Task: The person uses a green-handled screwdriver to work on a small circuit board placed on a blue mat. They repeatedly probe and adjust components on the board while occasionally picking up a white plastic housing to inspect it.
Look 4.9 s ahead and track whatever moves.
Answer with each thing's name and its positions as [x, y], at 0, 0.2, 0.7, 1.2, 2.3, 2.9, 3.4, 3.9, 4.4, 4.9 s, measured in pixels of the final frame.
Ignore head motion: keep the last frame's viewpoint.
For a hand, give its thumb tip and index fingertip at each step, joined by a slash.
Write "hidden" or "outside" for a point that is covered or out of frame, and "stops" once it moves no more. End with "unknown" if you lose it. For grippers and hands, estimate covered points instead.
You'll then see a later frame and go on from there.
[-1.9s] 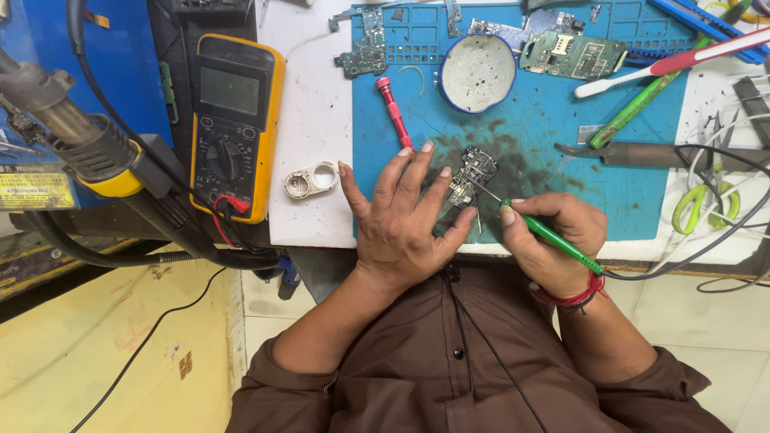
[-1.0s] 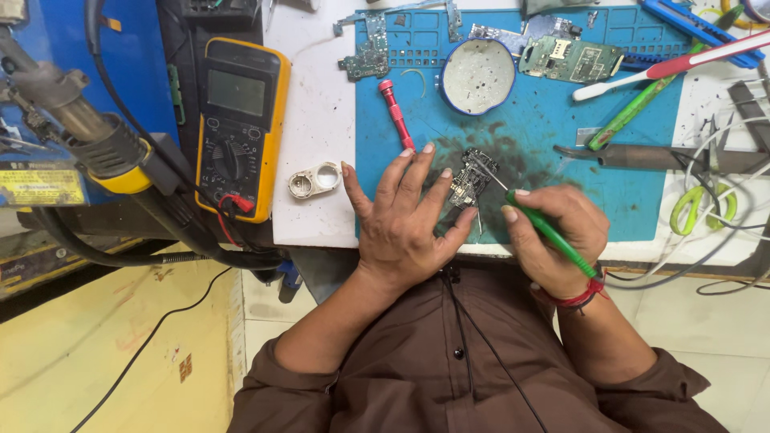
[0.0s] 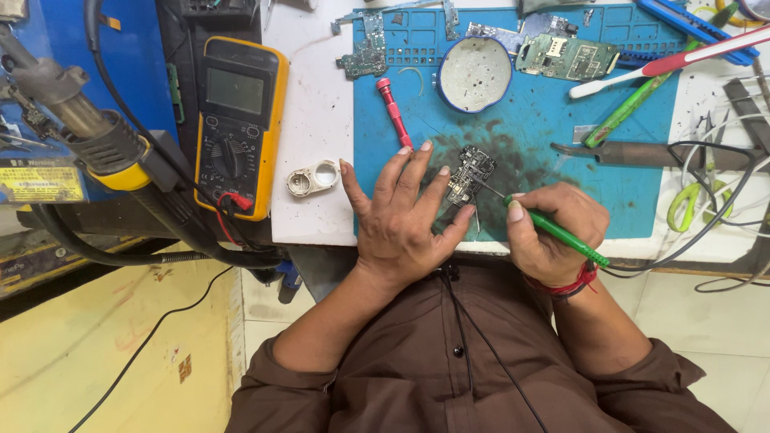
green-handled soldering iron: [552, 230] [553, 229] [553, 229] [551, 229] [551, 225] [552, 225] [553, 226] [549, 223] [548, 222] [568, 213]
right hand: [515, 200]/[521, 199] [516, 200]/[523, 200] [515, 201]/[522, 200] [514, 200]/[523, 200] [515, 197]/[523, 196] [516, 198]/[524, 197] [517, 199]/[526, 197] [514, 196]/[521, 194] [514, 196]/[522, 194] [544, 189]/[553, 182]

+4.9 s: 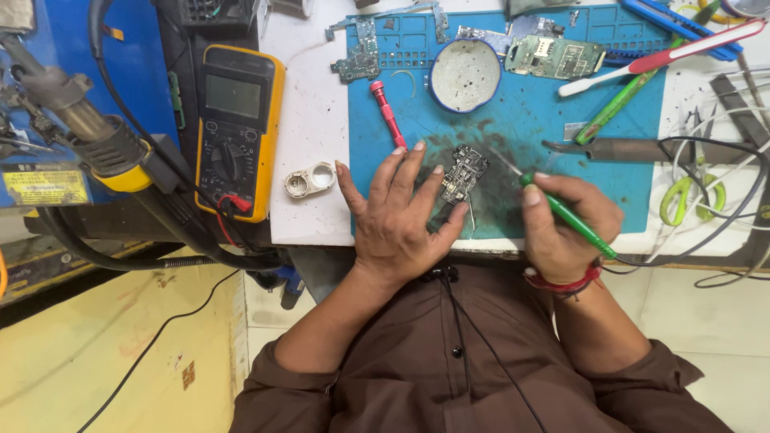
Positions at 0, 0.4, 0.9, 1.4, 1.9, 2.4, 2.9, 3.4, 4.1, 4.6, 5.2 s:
green-handled soldering iron: [561, 210] [629, 230] [620, 232] [539, 219] [538, 223] stops
right hand: [537, 187]/[545, 180] [615, 200]/[620, 204] [603, 202]/[609, 206] [513, 199]/[524, 191] [505, 199]/[517, 197] stops

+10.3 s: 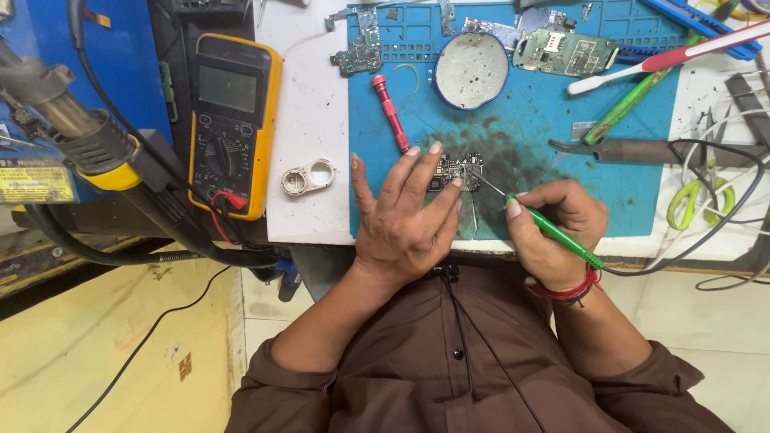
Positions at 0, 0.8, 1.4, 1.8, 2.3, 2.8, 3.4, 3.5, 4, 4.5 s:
green-handled soldering iron: [547, 226] [543, 225] [543, 225] [543, 223] [544, 225] [537, 224] [534, 223] [534, 223] [564, 228] [615, 243]
red precision screwdriver: [391, 113] [391, 113] [391, 113] [391, 113] [391, 113] [391, 113] [391, 113] [391, 113] [391, 113] [407, 112]
left hand: [457, 204]/[457, 182] [457, 203]/[455, 182] [457, 203]/[455, 182] [458, 204]/[456, 183] [455, 202]/[452, 176] [450, 198]/[430, 156] [448, 198]/[431, 159] unknown
right hand: [514, 201]/[527, 200] [508, 200]/[519, 199] [508, 200]/[520, 198] [509, 200]/[519, 198] [511, 199]/[522, 198] [504, 200]/[513, 198] [501, 200]/[510, 198] [501, 201]/[510, 199] [543, 205]/[555, 200] [600, 211]/[608, 219]

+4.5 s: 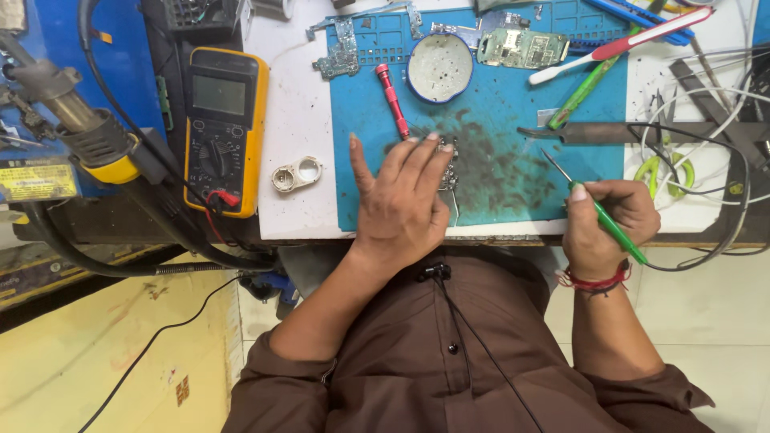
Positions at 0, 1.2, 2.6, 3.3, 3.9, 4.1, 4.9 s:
green-handled soldering iron: [602, 216] [523, 217] stops
small black circuit board: [445, 165] [445, 148] hidden [448, 145] stops
left hand: [438, 195]/[443, 148] [445, 180]/[427, 140] unknown
right hand: [585, 187]/[593, 194] [495, 195]/[506, 190] stops

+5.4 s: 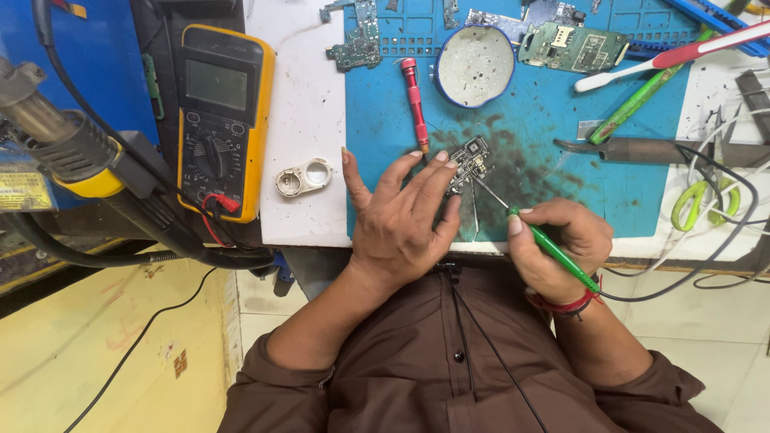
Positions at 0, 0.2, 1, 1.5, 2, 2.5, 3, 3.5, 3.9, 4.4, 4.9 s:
green-handled soldering iron: [546, 243] [551, 242] [570, 241] [561, 240] [545, 241] [536, 240] [533, 238] stops
small black circuit board: [466, 165] [470, 173] [469, 177] [442, 162] [459, 164] [465, 171] stops
red precision screwdriver: [416, 106] [420, 105] [431, 94] [425, 97] stops
left hand: [453, 197]/[451, 163] [438, 194]/[450, 162] [484, 194]/[462, 122] [458, 194]/[434, 117] [459, 197]/[454, 119] [463, 205]/[461, 124] stops
right hand: [516, 217]/[529, 213] [524, 216]/[538, 211] [550, 216]/[563, 211] [535, 217]/[549, 211] [515, 216]/[527, 213] [505, 216]/[514, 212] stops

